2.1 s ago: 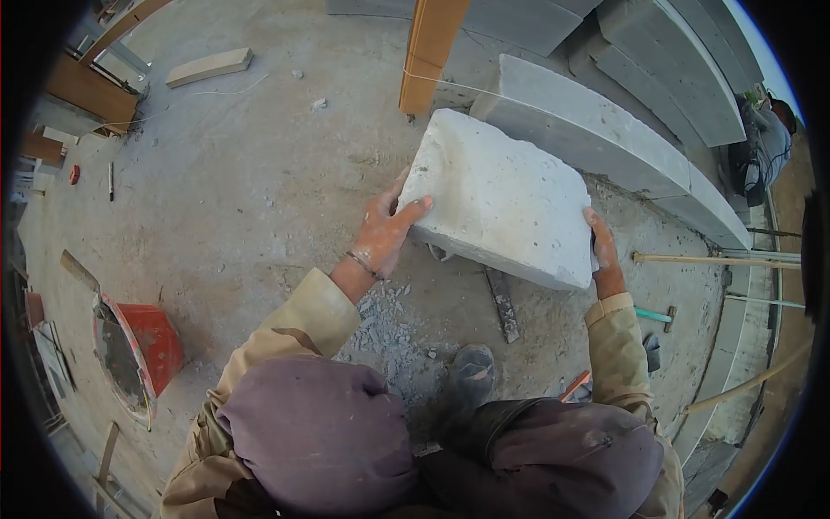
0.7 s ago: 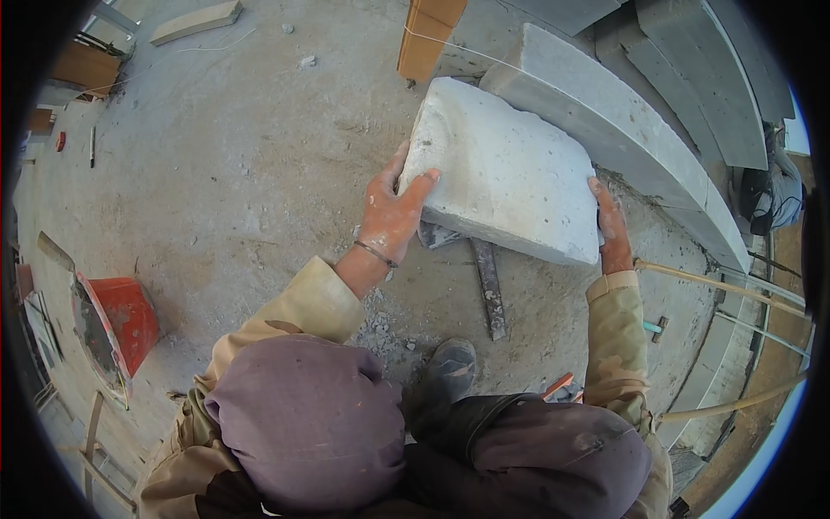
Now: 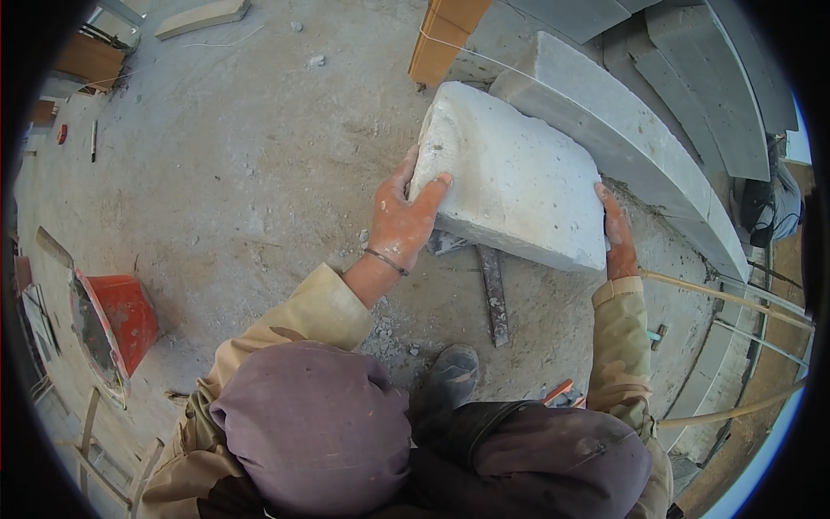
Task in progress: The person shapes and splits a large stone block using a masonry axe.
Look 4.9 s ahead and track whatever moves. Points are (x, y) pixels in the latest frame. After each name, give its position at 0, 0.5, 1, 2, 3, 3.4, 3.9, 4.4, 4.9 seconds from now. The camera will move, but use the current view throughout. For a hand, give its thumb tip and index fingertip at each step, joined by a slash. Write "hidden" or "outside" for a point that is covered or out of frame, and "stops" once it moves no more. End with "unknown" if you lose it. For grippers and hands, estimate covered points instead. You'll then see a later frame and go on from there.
large white stone block: (511, 178) (514, 183) (501, 185) (507, 185) (549, 207) (548, 173) (543, 168) (542, 173) (545, 178)
left hand: (445, 177)/(426, 150) (448, 171)/(432, 158) (448, 170)/(420, 155) (447, 171)/(428, 157) (466, 132)/(436, 142) (483, 150)/(439, 101) (483, 141)/(444, 107) stops
right hand: (599, 184)/(585, 188) (537, 139)/(539, 155) (508, 108)/(525, 114) (487, 202)/(512, 216) (630, 234)/(633, 218) (640, 178)/(633, 179) (639, 173)/(630, 178) (588, 106)/(593, 121) (535, 87)/(548, 101)

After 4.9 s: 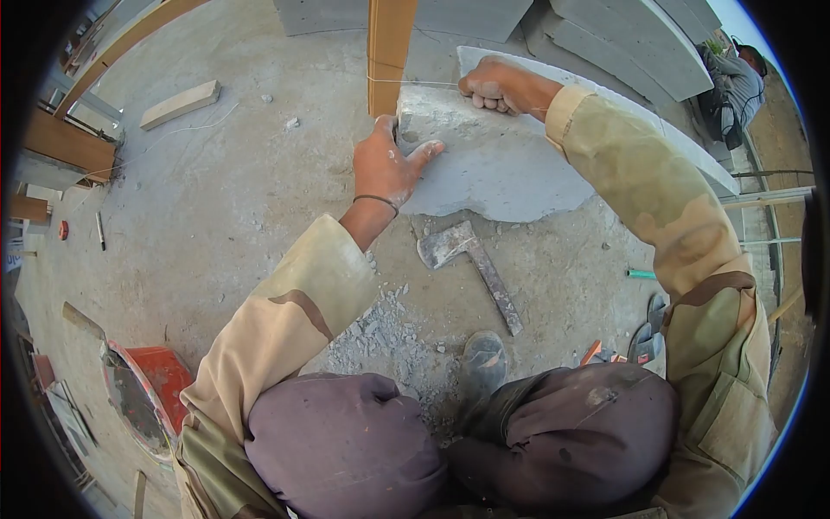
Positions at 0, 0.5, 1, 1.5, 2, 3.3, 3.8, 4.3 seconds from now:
large white stone block: (493, 156) (500, 154) (508, 191) (508, 190) (506, 213) hidden (500, 209) (509, 212)
masonry axe: (480, 261) (480, 261) (480, 261) (492, 284) (583, 212) (535, 202) (521, 201) (549, 272)
left hand: (439, 148)/(402, 133) (436, 150)/(401, 131) (429, 193)/(390, 169) (446, 218)/(420, 137) (458, 259)/(409, 189) unknown
right hand: (463, 91)/(476, 98) (603, 119)/(604, 139) (590, 226)/(596, 213) (497, 319)/(493, 319) (578, 305)/(595, 280) (532, 280)/(546, 273) (523, 278)/(537, 274) (539, 339)/(556, 331)

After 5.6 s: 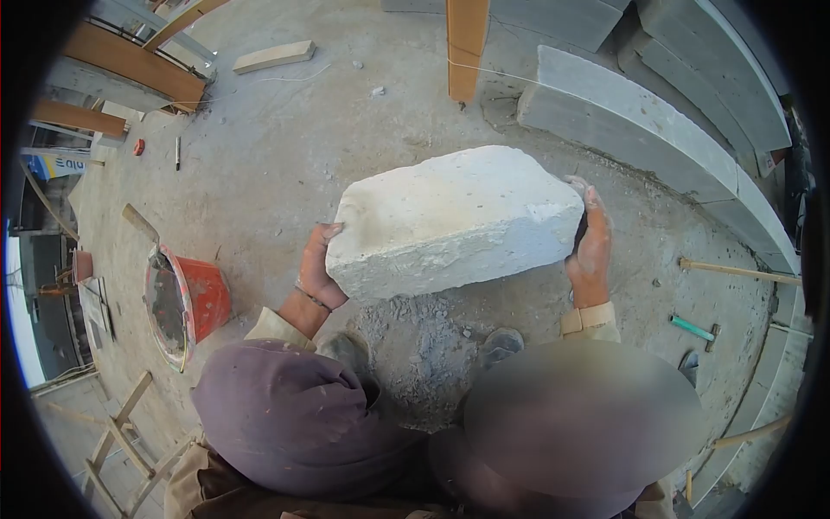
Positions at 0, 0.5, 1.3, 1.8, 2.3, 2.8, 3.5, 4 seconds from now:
large white stone block: (456, 221) (376, 211) (389, 179) (388, 177) (382, 179) stops
masonry axe: hidden hidden (550, 252) (433, 252) (415, 240) (371, 203) (332, 154) (338, 158)
left hand: (336, 221)/(374, 216) (305, 241)/(307, 229) (324, 212)/(313, 201) stops
right hand: (598, 193)/(575, 181) (551, 236)/(559, 228) (537, 325)/(538, 316) (442, 310)/(455, 305) (426, 303)/(439, 297) (387, 261)/(402, 260) (353, 202)/(368, 200) (358, 208)/(375, 209)

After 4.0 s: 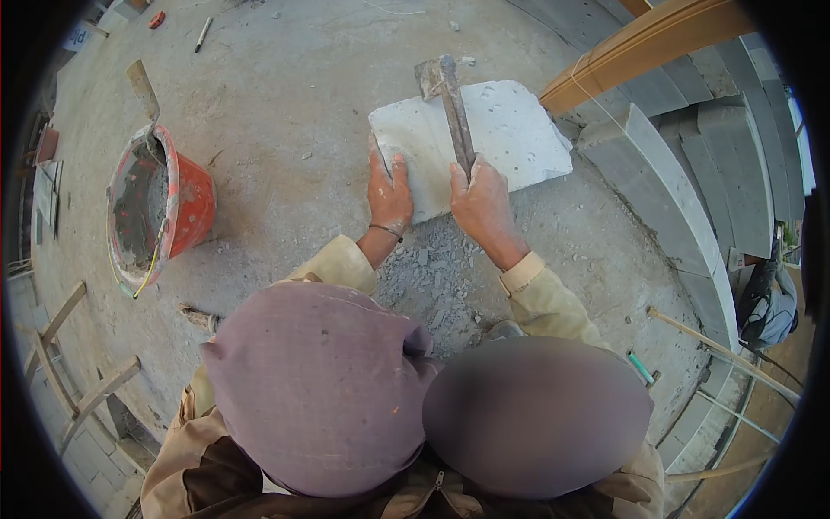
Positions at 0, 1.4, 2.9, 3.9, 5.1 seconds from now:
masonry axe: (453, 108) (497, 234) (488, 201) (452, 102) (459, 121)
right hand: (455, 166)/(466, 174) (491, 296)/(499, 290) (475, 262)/(482, 260) (450, 157)/(463, 163) (464, 186)/(476, 192)

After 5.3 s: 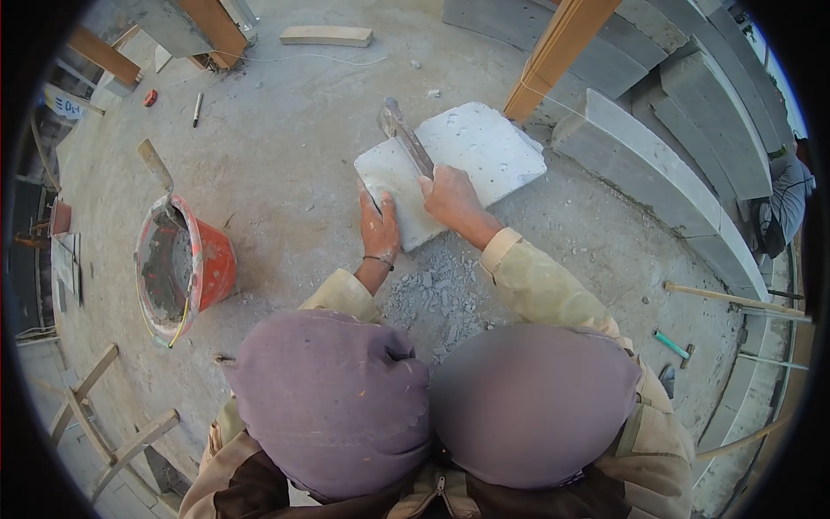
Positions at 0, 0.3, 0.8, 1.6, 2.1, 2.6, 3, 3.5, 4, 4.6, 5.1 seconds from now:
large white stone block: (449, 165) (448, 165) (446, 174) (446, 172) (448, 174) (441, 171) (442, 171) (442, 173) (368, 123) (380, 153) (393, 155)
masonry axe: (406, 136) (413, 133) (458, 191) (495, 261) (500, 259) (495, 247) (401, 121) (509, 109) (461, 63) (484, 166) (456, 196)
left hand: (385, 196)/(362, 180) (389, 198)/(364, 183) (387, 198)/(362, 184) (387, 201)/(360, 188) (387, 201)/(364, 189) (385, 199)/(358, 186) (391, 199)/(360, 184) (381, 154)/(371, 171) (311, 123)/(283, 126) (369, 212)/(293, 179) (382, 226)/(325, 182)
right hand: (421, 180)/(435, 181) (429, 182)/(443, 184) (471, 247)/(483, 252) (503, 309)/(512, 304) (508, 307)/(516, 301) (496, 294)/(504, 292) (423, 158)/(437, 161) (507, 151)/(515, 142) (447, 112)/(454, 111) (481, 224)/(477, 198) (483, 267)/(492, 255)

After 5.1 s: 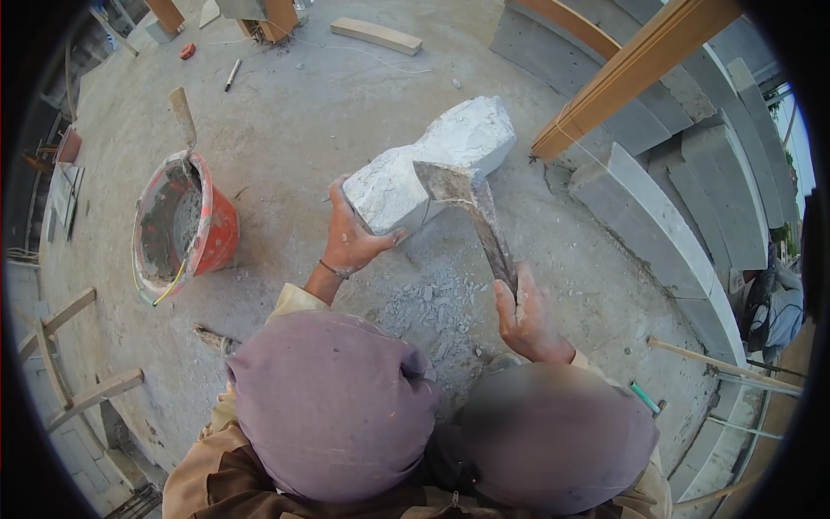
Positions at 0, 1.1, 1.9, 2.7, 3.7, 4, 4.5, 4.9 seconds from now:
masonry axe: (482, 218) (496, 223) (454, 172) (476, 110) (420, 156) (433, 139) (444, 168) (499, 195)
right hand: (495, 290)/(505, 280) (506, 286)/(518, 277) (473, 250)/(488, 245) (467, 209)/(482, 211) (457, 218)/(474, 216) (460, 214)/(474, 215) (475, 254)/(491, 250) (488, 276)/(499, 268)

